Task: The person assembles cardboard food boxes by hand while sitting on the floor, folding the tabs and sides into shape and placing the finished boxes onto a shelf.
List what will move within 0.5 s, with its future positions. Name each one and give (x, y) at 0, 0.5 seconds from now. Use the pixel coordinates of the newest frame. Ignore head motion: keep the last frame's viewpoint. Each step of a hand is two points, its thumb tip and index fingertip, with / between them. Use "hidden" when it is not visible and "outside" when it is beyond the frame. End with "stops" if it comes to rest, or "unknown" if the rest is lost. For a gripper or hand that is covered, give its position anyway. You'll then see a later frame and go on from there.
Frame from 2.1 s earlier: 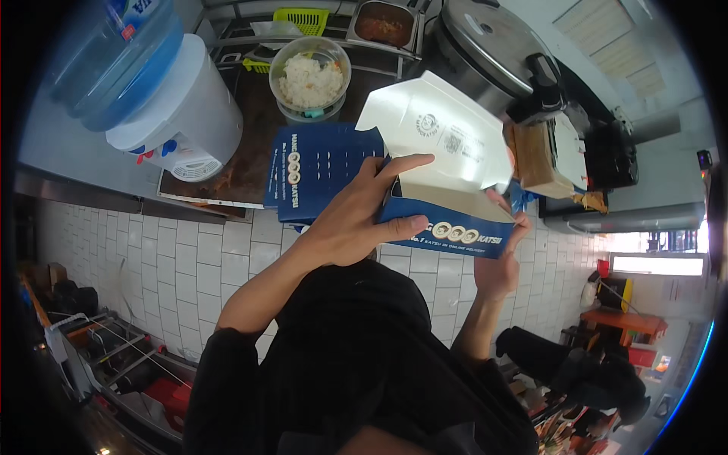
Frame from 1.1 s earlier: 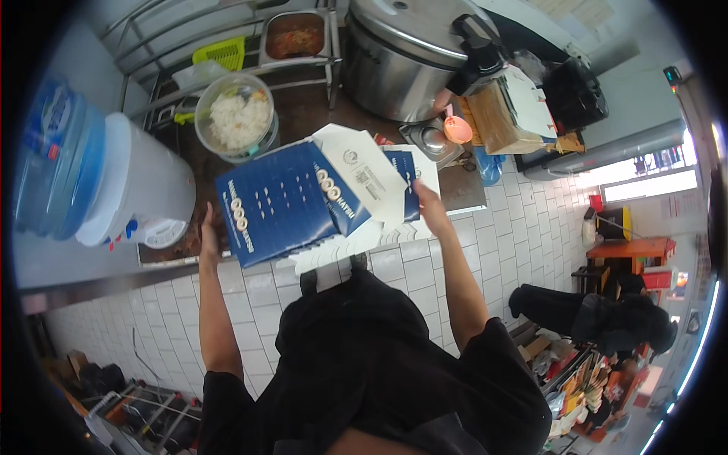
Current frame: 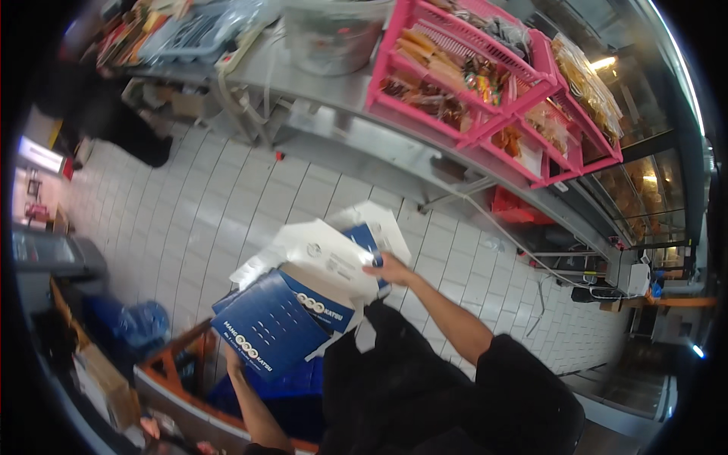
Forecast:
long stack of nested blue boxes: (318, 290) (292, 382)
short stack of nested blue boxes: (271, 326) (262, 370)
blue cardboard food box: (324, 275) (321, 345)
left hand: (234, 333)/(242, 326) (223, 356)/(218, 337)
right hand: (363, 271)/(362, 263) (351, 351)/(353, 342)

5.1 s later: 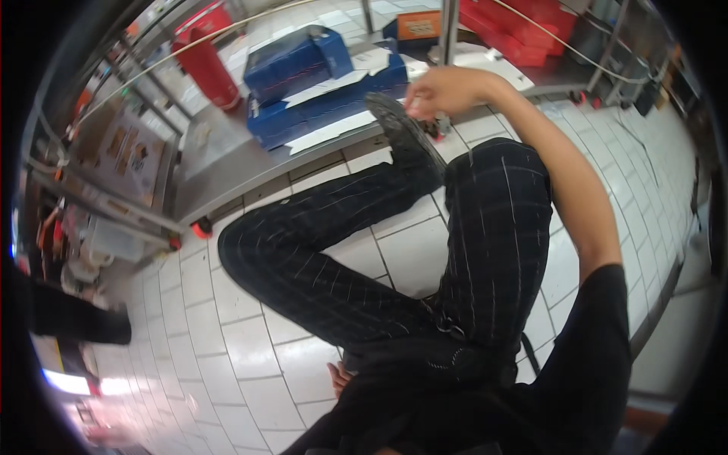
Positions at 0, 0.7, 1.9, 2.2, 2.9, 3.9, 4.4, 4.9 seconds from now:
long stack of nested blue boxes: (330, 110) (330, 110) (330, 110) (330, 110) (330, 110) (331, 99) (318, 113) (269, 120)
short stack of nested blue boxes: (298, 63) (306, 58) (306, 64) (307, 65) (310, 73) (337, 19) (378, 9) (385, 92)
left hand: (341, 363)/(332, 360) (354, 349)/(343, 347) (338, 58)/(325, 39) (340, 55)/(327, 37) (331, 41)/(324, 32) (314, 104)/(304, 92) (395, 89)/(382, 64) (323, 99)/(315, 77)
right hand: (414, 114)/(412, 108) (365, 55)/(345, 31) (344, 64)/(339, 51) (357, 73)/(364, 70) (337, 32)/(331, 27) (366, 11)/(374, 4) (410, 17)/(417, 8) (407, 100)/(410, 93)

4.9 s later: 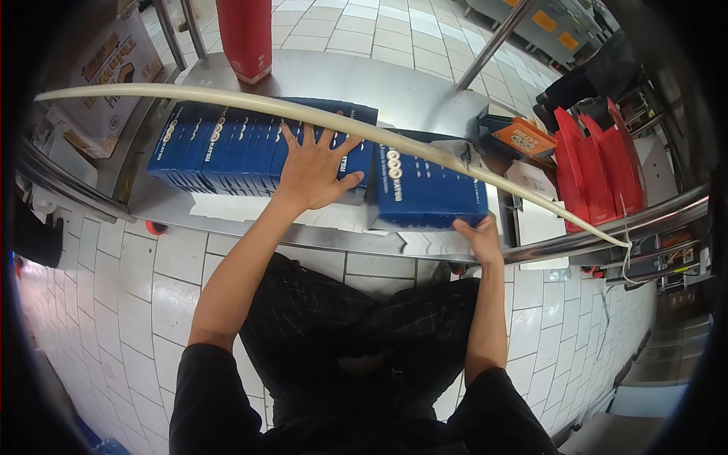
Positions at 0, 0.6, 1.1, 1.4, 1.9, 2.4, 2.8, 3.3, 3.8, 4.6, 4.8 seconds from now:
long stack of nested blue boxes: (267, 159) (283, 160) (289, 162) (292, 163) (280, 163) (296, 171) (326, 178) (321, 172) (359, 171) stops
short stack of nested blue boxes: (432, 188) (422, 165) (419, 164) (419, 161) (409, 156) (407, 165) (461, 182) stops
blue and orange cardboard food box: hidden hidden hidden hidden hidden hidden hidden hidden (558, 307) (218, 296) (252, 317)
right hand: (453, 223)/(459, 207) (380, 189)/(382, 164) (367, 186)/(372, 165) (365, 184)/(379, 164) (425, 195)/(431, 183) (428, 210)/(428, 196) (476, 267)/(476, 255) (505, 235)/(514, 228) (536, 351)/(529, 350) (309, 391)/(275, 402) (317, 416)/(285, 422)

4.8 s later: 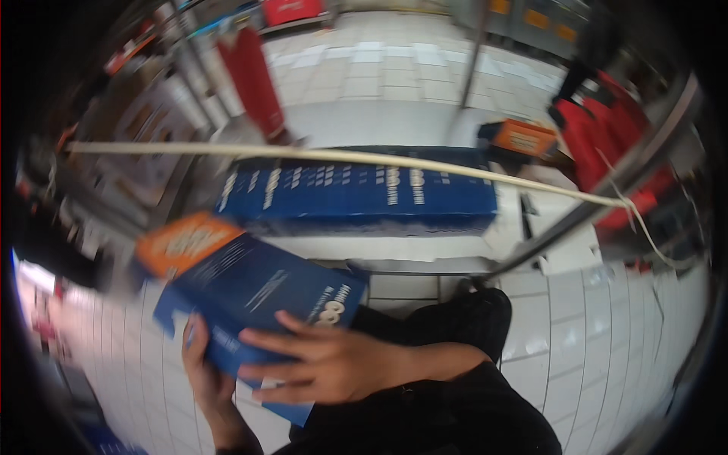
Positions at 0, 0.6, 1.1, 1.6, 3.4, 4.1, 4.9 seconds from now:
blue and orange cardboard food box: (256, 301) (247, 324) (276, 280) (288, 255) (283, 323) (239, 304) (311, 257)
left hand: (194, 323)/(206, 299) (272, 343)/(249, 301) (264, 338)/(262, 297) (286, 314)/(285, 315) (282, 331)/(278, 298) (205, 320)/(213, 295) (251, 303)/(263, 309)
right hand: (297, 390)/(265, 387) (333, 382)/(303, 341) (366, 317)/(355, 286) (332, 330)/(320, 296) (335, 379)/(315, 341) (409, 427)/(399, 407) (286, 299)/(276, 294)

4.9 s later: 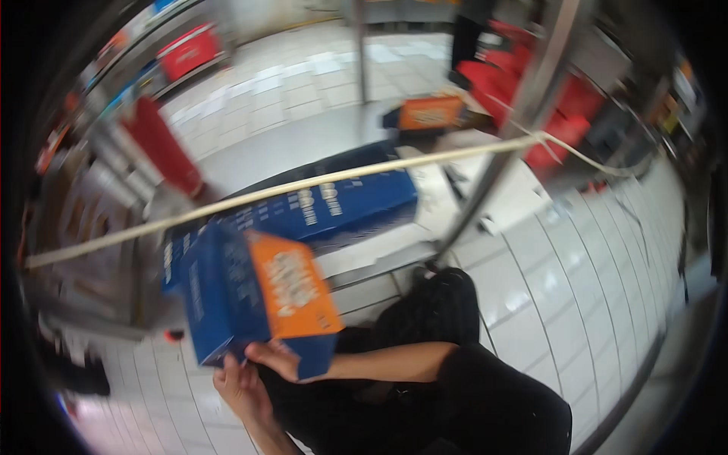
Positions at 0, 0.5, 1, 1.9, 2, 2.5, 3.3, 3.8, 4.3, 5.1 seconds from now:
blue and orange cardboard food box: (253, 301) (260, 295) (217, 254) (197, 238) stops
blue and orange cardboard food box: hidden hidden hidden hidden hidden hidden (504, 183) (485, 321) (213, 421) (223, 424)
left hand: (219, 360)/(233, 362) (264, 384)/(217, 334) (138, 297)/(142, 271) (257, 321)/(256, 320) (259, 322)/(259, 319) (268, 320)/(268, 318) (267, 323)/(266, 321) (358, 367)/(371, 352) (241, 434)/(250, 434) (243, 413)/(219, 400)
right hand: (244, 348)/(235, 345) (254, 373)/(249, 349) (221, 303)/(241, 278) (483, 203)/(491, 191) (483, 205)/(487, 192) (489, 205)/(487, 197) (499, 197)/(495, 189) (480, 371)/(473, 361) outside/(241, 427) (272, 421)/(236, 411)

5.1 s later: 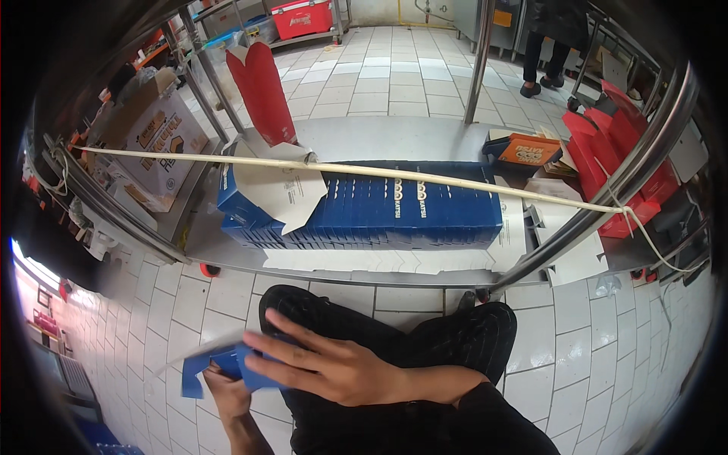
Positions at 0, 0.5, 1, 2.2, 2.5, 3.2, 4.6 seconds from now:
blue and orange cardboard food box: (233, 364) (255, 328) (298, 297) (218, 343) (233, 326) (260, 368) (319, 303)
left hand: (255, 362)/(237, 341) (220, 350)/(232, 323) (222, 359)/(226, 329) (238, 398)/(229, 374) (203, 363)/(199, 344) (252, 367)/(220, 341) (246, 344)/(278, 344)
right hand: (287, 379)/(260, 356) (286, 388)/(275, 360) (306, 378)/(302, 366) (287, 365)/(291, 357) (285, 423)/(282, 404) (306, 402)/(287, 381) (286, 343)/(278, 350)

